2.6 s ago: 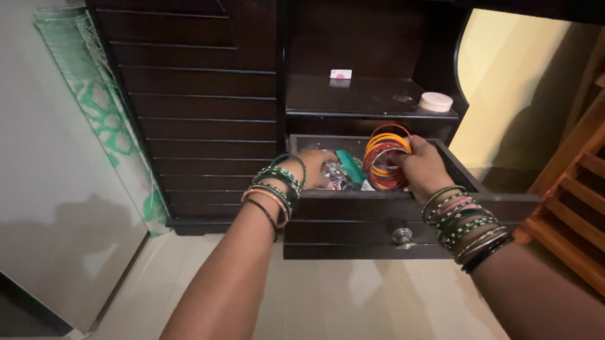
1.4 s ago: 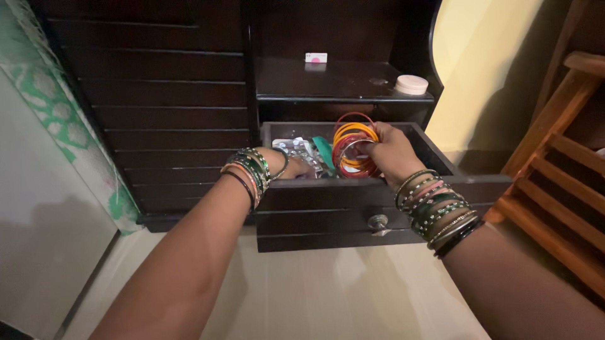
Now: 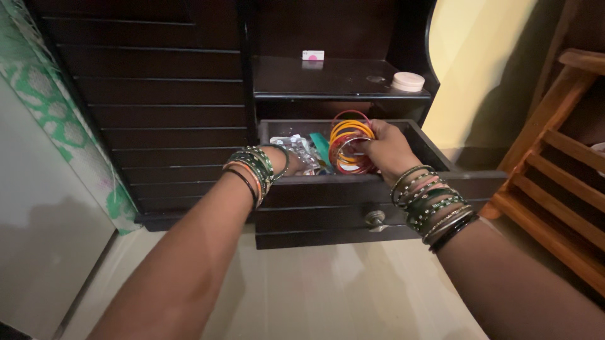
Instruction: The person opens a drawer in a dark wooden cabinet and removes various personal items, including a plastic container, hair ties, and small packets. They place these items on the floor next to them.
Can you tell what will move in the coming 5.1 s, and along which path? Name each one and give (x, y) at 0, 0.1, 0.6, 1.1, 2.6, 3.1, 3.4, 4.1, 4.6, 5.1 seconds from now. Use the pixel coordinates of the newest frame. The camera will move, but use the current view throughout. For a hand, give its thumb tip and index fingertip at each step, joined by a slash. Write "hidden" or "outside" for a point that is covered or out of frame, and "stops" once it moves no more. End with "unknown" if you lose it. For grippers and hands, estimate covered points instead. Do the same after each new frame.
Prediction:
bunch of red and orange bangles: (352, 144) (352, 144) (351, 145) (354, 143) (367, 155) (351, 155) (348, 152) (355, 156) (357, 155) (364, 139)
left hand: (303, 163)/(287, 162) (304, 163)/(286, 162) (303, 164)/(293, 162) (285, 167)/(297, 147) (340, 146)/(340, 138) (348, 135)/(343, 128) (340, 127)/(332, 128) (310, 174)/(294, 172) (294, 174)/(287, 170) (311, 141)/(308, 130)
right hand: (354, 143)/(351, 129) (353, 144)/(350, 130) (351, 143)/(348, 131) (355, 141)/(355, 129) (361, 139)/(376, 124) (351, 125)/(344, 125) (347, 147)/(349, 124) (353, 145)/(356, 125) (355, 145)/(358, 126) (369, 127)/(380, 107)

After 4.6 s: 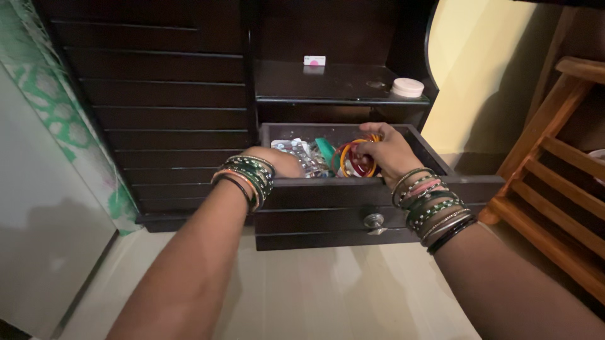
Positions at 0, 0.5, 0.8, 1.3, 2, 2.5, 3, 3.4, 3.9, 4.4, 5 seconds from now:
bunch of red and orange bangles: (360, 158) (370, 141) (415, 127) (587, 199) outside (598, 328) (594, 326) outside outside outside outside
left hand: (297, 175)/(290, 171) (315, 143)/(312, 132) (399, 142)/(401, 123) (472, 205)/(482, 161) (535, 311)/(547, 275) (526, 336)/(533, 314) outside/(540, 332) outside outside outside outside
right hand: (358, 147)/(361, 129) (372, 130)/(383, 111) (412, 111)/(409, 114) (557, 161)/(553, 169) (548, 264)/(543, 271) (562, 313)/(555, 311) (561, 311)/(552, 309) outside outside outside outside

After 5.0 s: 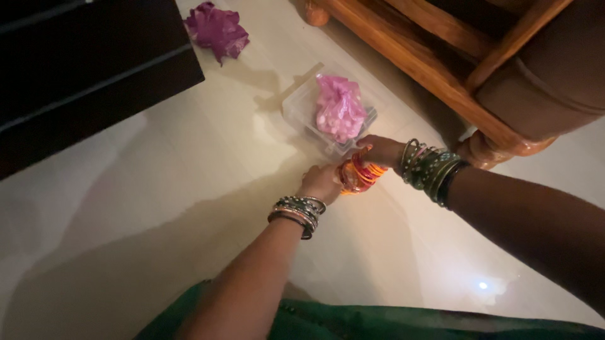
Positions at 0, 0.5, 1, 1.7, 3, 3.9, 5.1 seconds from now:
bunch of red and orange bangles: (360, 173) (360, 166) (355, 131) stops
left hand: (342, 180)/(342, 163) (340, 175)/(340, 165) (341, 149)/(341, 130) unknown
right hand: (363, 165)/(358, 144) (372, 152)/(365, 137) (369, 119)/(356, 112) outside outside unknown

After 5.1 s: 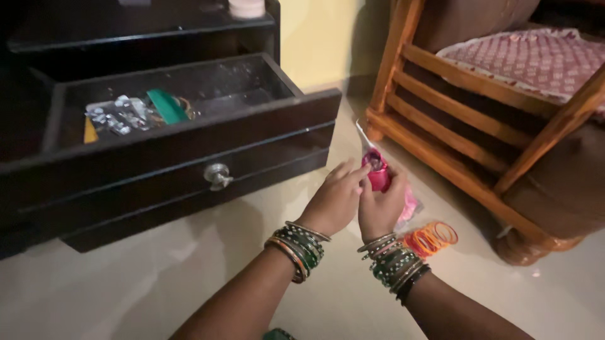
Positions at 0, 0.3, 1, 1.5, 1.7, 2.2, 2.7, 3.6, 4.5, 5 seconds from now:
pink and white cream tube: (374, 164) (360, 195) (353, 242) (357, 246) (358, 241) (352, 236) (340, 224) stops
green comb: (167, 107) (167, 107) (167, 107) (167, 107) (167, 107) (167, 107) (167, 107) (167, 107) (162, 121) (174, 74)
left hand: (359, 190)/(369, 165) (342, 220)/(351, 196) (343, 256)/(348, 233) (345, 261)/(347, 237) (346, 258)/(348, 235) (360, 193)/(371, 171) (258, 64)/(244, 7) (156, 89)/(162, 81) (149, 96)/(154, 102) (130, 61)/(133, 54)
right hand: (365, 177)/(385, 163) (354, 205)/(371, 197) (355, 249)/(356, 245) (363, 264)/(360, 250) (365, 252)/(368, 240) (373, 170)/(376, 161) (329, 66)/(335, 41) (209, 95)/(219, 80) (205, 105)/(216, 83) (195, 93)/(219, 62)

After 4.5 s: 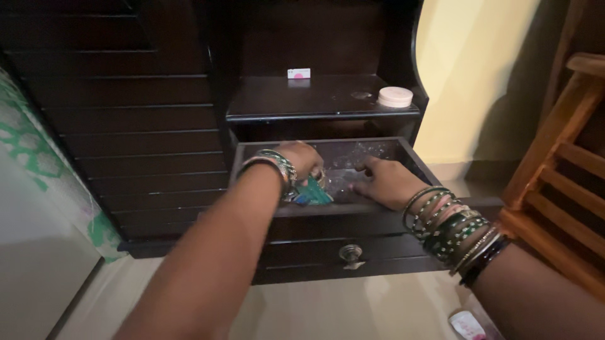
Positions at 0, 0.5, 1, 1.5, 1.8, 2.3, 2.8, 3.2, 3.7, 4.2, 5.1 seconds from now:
green comb: (313, 191) (339, 159) (384, 122) (542, 171) (553, 241) (489, 313) outside outside outside outside outside
left hand: (315, 171)/(315, 176) (313, 145)/(315, 140) (355, 103)/(350, 66) (456, 215)/(466, 180) (483, 292)/(504, 277) (444, 338)/(460, 318) outside outside outside (485, 291)/(505, 281) (288, 188)/(279, 175)
right hand: (354, 186)/(364, 169) (354, 176)/(376, 154) (414, 153)/(413, 154) (527, 211)/(525, 216) (540, 272)/(537, 276) outside outside outside outside (489, 271)/(492, 256) (352, 190)/(369, 200)

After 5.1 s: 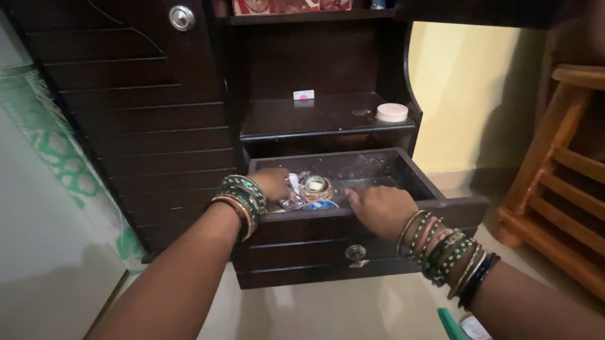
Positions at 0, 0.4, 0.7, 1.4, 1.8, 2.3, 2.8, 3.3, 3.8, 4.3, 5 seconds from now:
silver pill blister packs: (294, 192) (291, 193) (291, 192) (300, 197) (305, 167) (365, 164) (461, 192) (531, 303) outside outside outside
left hand: (291, 196)/(283, 185) (286, 206)/(289, 198) (290, 180)/(280, 187) (299, 191)/(297, 196) (304, 159)/(294, 166) (337, 170)/(342, 164) (403, 185)/(413, 161) (496, 316)/(512, 306) outside outside outside
right hand: (347, 195)/(364, 205) (346, 193)/(364, 213) (346, 196)/(354, 204) (346, 199)/(360, 215) (352, 200)/(362, 186) (374, 165)/(382, 155) (476, 193)/(506, 174) (551, 312)/(575, 307) outside outside outside

